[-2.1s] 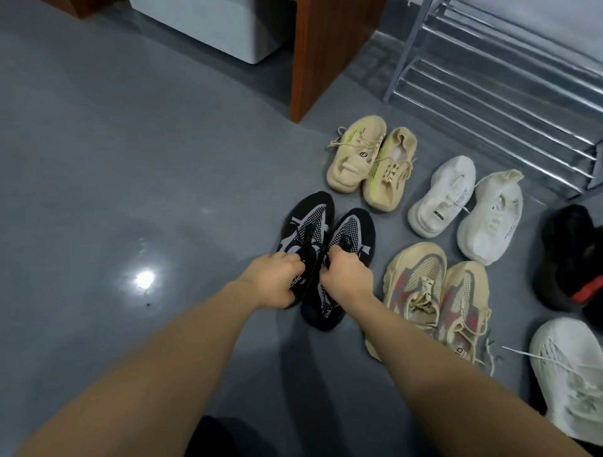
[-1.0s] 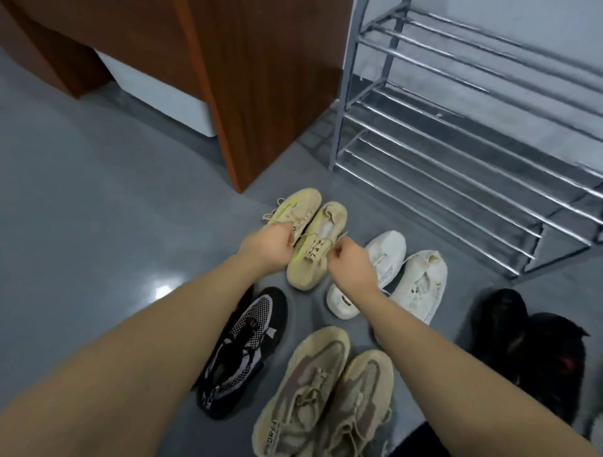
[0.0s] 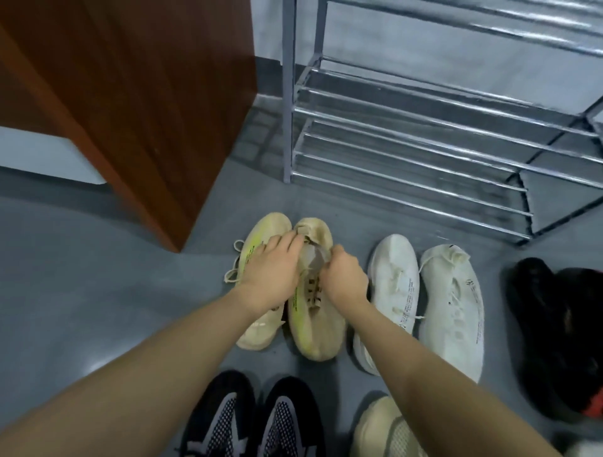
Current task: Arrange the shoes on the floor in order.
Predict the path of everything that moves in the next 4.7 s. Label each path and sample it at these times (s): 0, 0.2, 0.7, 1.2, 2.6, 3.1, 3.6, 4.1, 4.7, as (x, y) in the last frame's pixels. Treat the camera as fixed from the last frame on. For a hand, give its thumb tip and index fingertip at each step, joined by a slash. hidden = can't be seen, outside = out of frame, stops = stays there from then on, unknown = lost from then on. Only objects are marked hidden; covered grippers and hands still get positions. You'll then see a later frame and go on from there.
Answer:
beige and yellow sneaker: (316, 290) (333, 280) (353, 243) (324, 296) (379, 332) stops
white knit sneaker: (452, 309) (452, 309) (452, 309) (452, 309) (451, 319) (459, 279) (345, 242) (339, 264) (399, 298)
white knit sneaker: (391, 292) (391, 292) (391, 292) (391, 292) (391, 292) (391, 292) (389, 304) (391, 302) (456, 318)
left hand: (299, 261)/(304, 227) (306, 242)/(310, 204) (317, 252)/(307, 262) (314, 300)/(304, 316) (393, 317)/(400, 285) (392, 271)/(406, 256) (352, 263)/(357, 254) (336, 302)/(350, 285) (416, 321)/(412, 302)
right hand: (330, 261)/(334, 259) (335, 238)/(334, 232) (348, 245)/(369, 214) (346, 299)/(346, 279) (451, 308)/(444, 291) (457, 303)/(437, 287) (385, 303)/(410, 296) (384, 304)/(389, 310) (448, 315)/(454, 323)

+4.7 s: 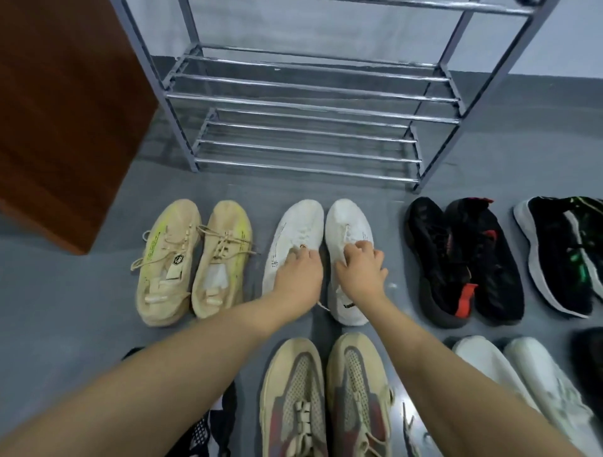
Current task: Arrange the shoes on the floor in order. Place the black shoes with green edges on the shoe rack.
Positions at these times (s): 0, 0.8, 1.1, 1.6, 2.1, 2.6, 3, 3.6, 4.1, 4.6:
white knit sneaker: (294, 253) (301, 256) (301, 256) (304, 263) stops
left hand: (311, 269)/(308, 254) (313, 311)/(319, 276) (331, 290)/(315, 264) (326, 201)/(307, 195) unknown
right hand: (341, 258)/(346, 264) (345, 260)/(351, 267) (346, 256)/(353, 264) (386, 225)/(386, 225) unknown

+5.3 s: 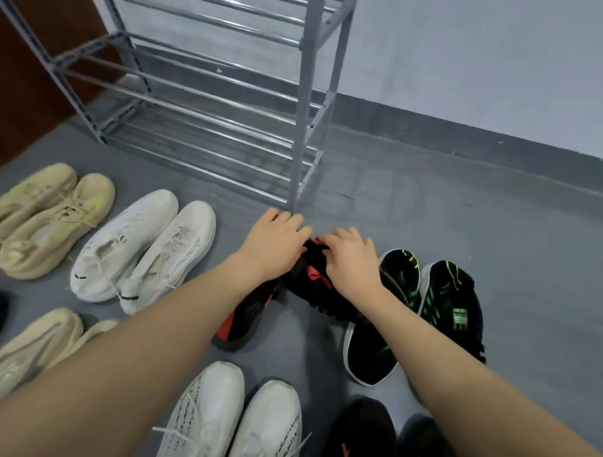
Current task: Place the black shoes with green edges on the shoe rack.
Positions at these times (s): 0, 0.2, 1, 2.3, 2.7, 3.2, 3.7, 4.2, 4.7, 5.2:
black sneaker with red tabs: (320, 281) (331, 269) (224, 243) (253, 278) (255, 274) (247, 280) stops
black sneaker with red tabs: (253, 303) (253, 303) (257, 281) (297, 295) (296, 294) (296, 280) stops
black sneaker with green stripes: (384, 316) (384, 316) (384, 316) (384, 316) (384, 316) (384, 316) (381, 316) (386, 301) (368, 266) (364, 291)
black sneaker with green stripes: (452, 316) (452, 316) (452, 316) (452, 316) (452, 316) (452, 316) (452, 316) (452, 316) (447, 335) (442, 333)
left hand: (292, 259)/(292, 242) (292, 244)/(288, 234) (182, 251)/(176, 261) (210, 309)/(216, 299) (235, 290)/(227, 272) (345, 284)/(353, 273) (370, 306)/(383, 288) (369, 304)/(374, 288) (370, 266)/(381, 254) (358, 293)/(375, 275)
right hand: (331, 247)/(317, 235) (308, 245)/(292, 233) (258, 287)/(278, 267) (315, 298)/(318, 263) (306, 298)/(314, 266) (380, 300)/(401, 285) (384, 321)/(390, 301) (409, 300)/(398, 281) (429, 310)/(441, 304) (417, 325)/(428, 309)

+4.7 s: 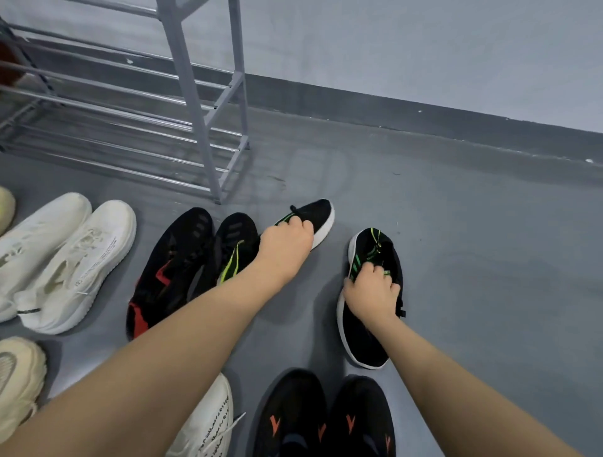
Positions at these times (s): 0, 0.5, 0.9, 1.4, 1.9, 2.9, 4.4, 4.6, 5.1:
black sneaker with green stripes: (281, 240) (281, 267) (276, 269) (281, 280) (277, 291) (292, 279) (293, 266) (292, 244) (266, 193)
black sneaker with green stripes: (371, 297) (368, 296) (355, 286) (358, 288) (346, 274) (343, 290) (349, 281) (345, 250) (325, 191)
left hand: (286, 241)/(297, 228) (278, 270)/(295, 249) (274, 278)/(288, 267) (295, 274)/(293, 263) (278, 332)/(280, 303) (292, 328)/(296, 290) (281, 314)/(299, 294) (279, 290)/(298, 273) (256, 239)/(276, 216)
right hand: (352, 276)/(365, 269) (345, 293)/(355, 276) (359, 298)/(353, 286) (311, 276)/(323, 265) (330, 299)/(319, 296) (335, 333)/(319, 310) (349, 330)/(340, 325) (347, 306)/(335, 298) (339, 251)/(318, 238)

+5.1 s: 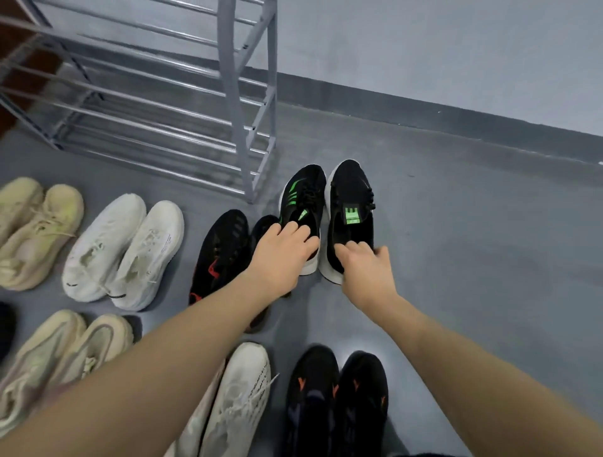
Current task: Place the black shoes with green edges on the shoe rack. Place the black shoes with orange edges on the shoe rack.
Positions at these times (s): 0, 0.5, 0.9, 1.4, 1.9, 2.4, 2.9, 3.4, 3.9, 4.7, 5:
black sneaker with green stripes: (301, 219) (205, 179) outside outside (159, 1) (169, 29) outside stops
black sneaker with green stripes: (349, 220) (282, 147) outside outside outside outside outside outside outside outside outside
metal shoe rack: (146, 94) (146, 94) (146, 94) (146, 94) (146, 94) (146, 94) (99, 87) (90, 51) (119, 20) outside outside
left hand: (294, 259)/(310, 241) (123, 210)/(179, 163) unknown
right hand: (357, 269)/(342, 260) (299, 219)/(250, 193) unknown

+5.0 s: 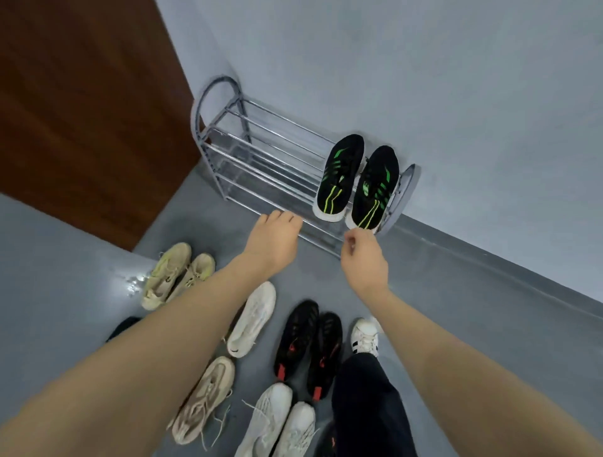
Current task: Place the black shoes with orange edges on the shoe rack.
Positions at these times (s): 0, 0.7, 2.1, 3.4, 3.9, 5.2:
black sneaker with orange marks: (326, 441) (326, 441) (326, 441) outside (298, 413) (276, 145)
black sneaker with orange marks: hidden outside outside outside outside (314, 136)
left hand: (289, 235)/(297, 222) (165, 391)/(178, 366) outside outside outside (273, 165)/(284, 149)
right hand: (349, 242)/(344, 237) (244, 394)/(246, 384) outside outside outside (303, 168)/(310, 156)

